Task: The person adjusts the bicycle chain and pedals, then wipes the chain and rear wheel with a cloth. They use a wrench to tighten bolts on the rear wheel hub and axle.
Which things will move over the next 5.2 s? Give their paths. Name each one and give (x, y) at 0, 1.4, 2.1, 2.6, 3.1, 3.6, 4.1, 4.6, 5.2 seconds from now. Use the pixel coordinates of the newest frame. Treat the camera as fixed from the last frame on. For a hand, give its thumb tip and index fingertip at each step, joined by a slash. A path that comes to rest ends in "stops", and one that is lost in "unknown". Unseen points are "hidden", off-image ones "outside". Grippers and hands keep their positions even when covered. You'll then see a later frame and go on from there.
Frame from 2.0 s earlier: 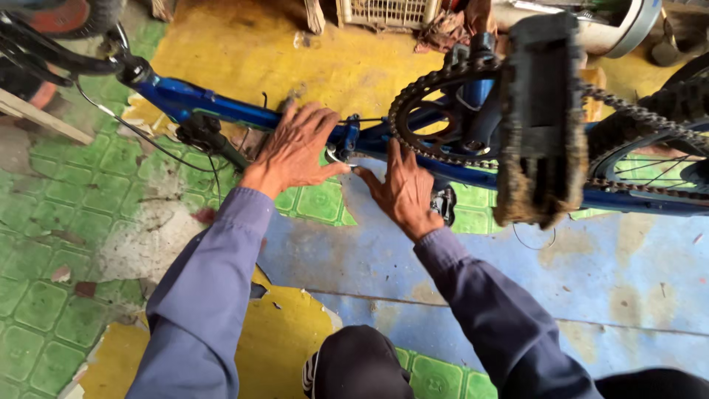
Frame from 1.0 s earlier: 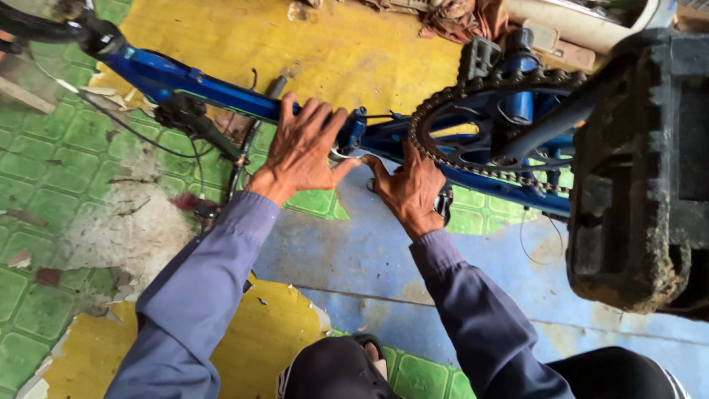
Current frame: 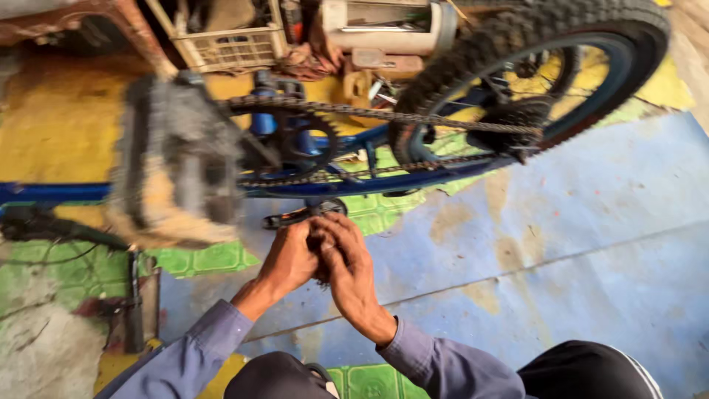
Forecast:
blue folding bicycle: (282, 172) (282, 172) (282, 172) (284, 167) (339, 177) (300, 172) (326, 159) stops
dirty brown cloth: (320, 255) (400, 201) (485, 193) (533, 55) (540, 142) (491, 176) (479, 208) (481, 206) (449, 229)
left hand: (328, 240)/(328, 230) (389, 201)/(389, 173) (442, 121)/(443, 73) (437, 73)/(435, 29) (425, 76)/(419, 35) (414, 84)/(407, 35) (384, 138)/(385, 122) (379, 133)/(382, 121) (370, 159)/(377, 133)
right hand: (330, 244)/(324, 228) (423, 184)/(425, 181) (508, 186)/(510, 171) (529, 51)/(538, 38) (543, 147)/(534, 131) (495, 167)/(492, 150) (484, 205)/(482, 196) (486, 199)/(484, 190) (448, 225)/(452, 218)

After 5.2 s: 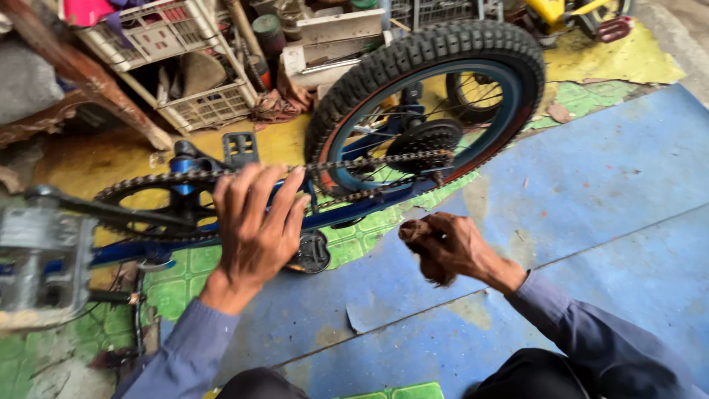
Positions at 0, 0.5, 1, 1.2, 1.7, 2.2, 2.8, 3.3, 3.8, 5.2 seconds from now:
blue folding bicycle: (208, 216) (208, 216) (208, 216) (231, 214) (241, 213) (235, 212) (235, 209) (233, 211) hidden (238, 213)
dirty brown cloth: (424, 246) (354, 223) (371, 228) (383, 258) (391, 240) (384, 241) stops
left hand: (306, 197)/(301, 174) (250, 304)/(217, 307) (119, 277)/(46, 267) (96, 278)/(52, 269) (117, 325)/(112, 329) (289, 297)/(270, 275) (313, 269)/(308, 269) (283, 294)/(277, 291) unknown
right hand: (422, 242)/(426, 234) (365, 234)/(337, 220) (379, 237)/(359, 221) (385, 236)/(394, 231) (394, 216)/(395, 219) (387, 215)/(392, 218) (382, 214)/(389, 220) (385, 212)/(391, 218) stops

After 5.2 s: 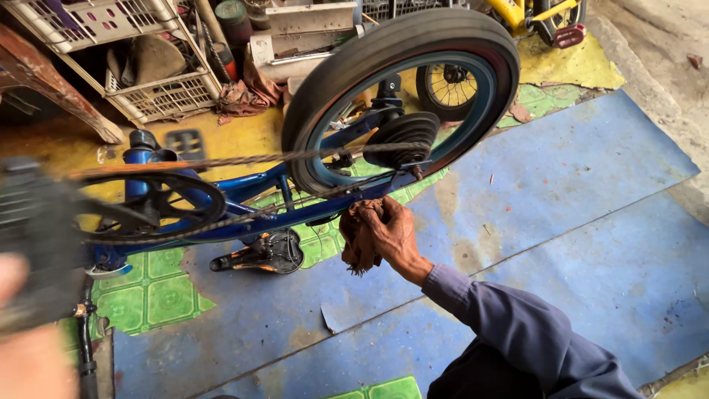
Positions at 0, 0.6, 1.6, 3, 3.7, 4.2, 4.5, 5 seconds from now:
dirty brown cloth: (358, 236) (367, 235) (365, 237) (361, 246) (363, 232) (365, 214) (352, 201) (309, 223)
left hand: (79, 236)/(50, 242) (274, 282)/(263, 276) unknown
right hand: (363, 208)/(368, 211) (368, 205)/(370, 211) (369, 210)/(376, 217) (358, 225)/(363, 228) (369, 221)/(377, 209) (366, 213)/(357, 193) (341, 225)/(318, 204) (325, 250)/(297, 238)

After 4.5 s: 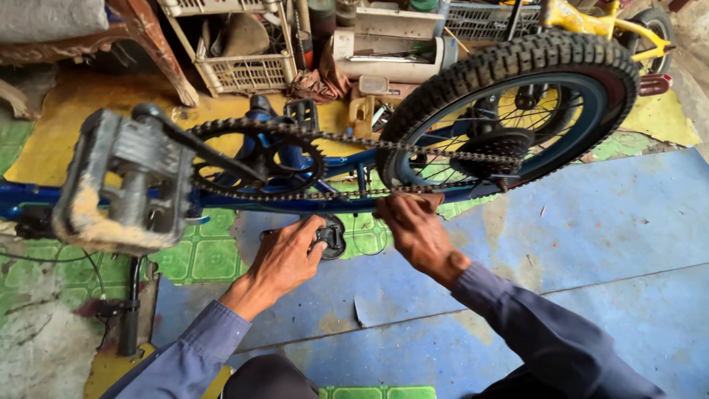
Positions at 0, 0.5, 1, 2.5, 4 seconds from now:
dirty brown cloth: (410, 204) (368, 216) (401, 244) (383, 226) (391, 281)
left hand: (323, 244)/(321, 226) (336, 262)/(327, 232) (356, 262)/(350, 239) (385, 196)/(393, 206) (387, 275)/(384, 268)
right hand: (393, 225)/(378, 200) (377, 245)/(355, 228) (419, 229)/(411, 229) (436, 207)/(428, 187) (395, 268)/(398, 270)

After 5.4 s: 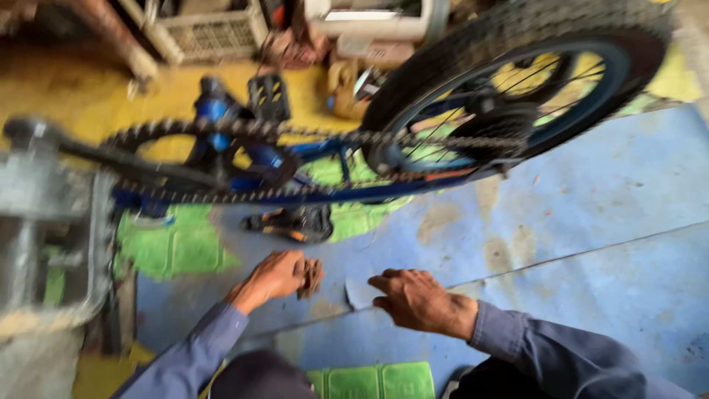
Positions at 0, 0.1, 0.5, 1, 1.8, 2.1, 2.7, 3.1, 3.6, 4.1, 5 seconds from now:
dirty brown cloth: (310, 277) (304, 278) (319, 276) (363, 247) (327, 192) (302, 178) (346, 307) (501, 330) (593, 156) (562, 47) outside
left hand: (299, 273)/(296, 269) (293, 279)/(291, 273) (310, 279)/(310, 275) (348, 264)/(348, 244) (324, 375)/(319, 350) outside/(321, 383) (324, 340)/(333, 310) (470, 291)/(463, 303) (573, 140)/(546, 159) (559, 47)/(535, 59) outside
right hand: (379, 303)/(371, 283) (383, 308)/(375, 288) (371, 292)/(365, 265) (374, 242)/(359, 211) (307, 194)/(313, 193) (299, 179)/(303, 183) (349, 267)/(343, 267) (541, 326)/(509, 271) (634, 134)/(608, 116) (608, 18)/outside outside

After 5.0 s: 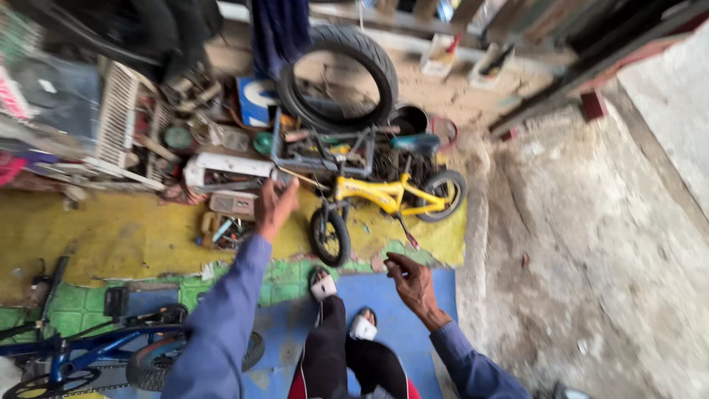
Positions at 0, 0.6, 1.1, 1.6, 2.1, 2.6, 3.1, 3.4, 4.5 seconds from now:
dirty brown cloth: (275, 191) (262, 166) (279, 173) (338, 227) (422, 351) (387, 367) (403, 337) (396, 330) (382, 327)
small yellow children's bicycle: (382, 195) (381, 201) (381, 204) (388, 210) (422, 235) (439, 235) (450, 207) (444, 198) (427, 179)
left hand: (299, 179)/(287, 188) (298, 150)/(275, 143) (286, 140)/(273, 147) (331, 197)/(325, 205) (423, 322)/(407, 321) (405, 347)/(393, 345) (416, 322)/(405, 325) (408, 313)/(396, 318) (390, 308)/(380, 314)
right hand: (391, 265)/(391, 256) (434, 312)/(433, 305) (436, 302)/(435, 297) (421, 288)/(420, 285) (379, 232)/(389, 238) (414, 246)/(421, 260) (423, 187)/(420, 206) (408, 175)/(405, 177) (411, 140)/(413, 157)

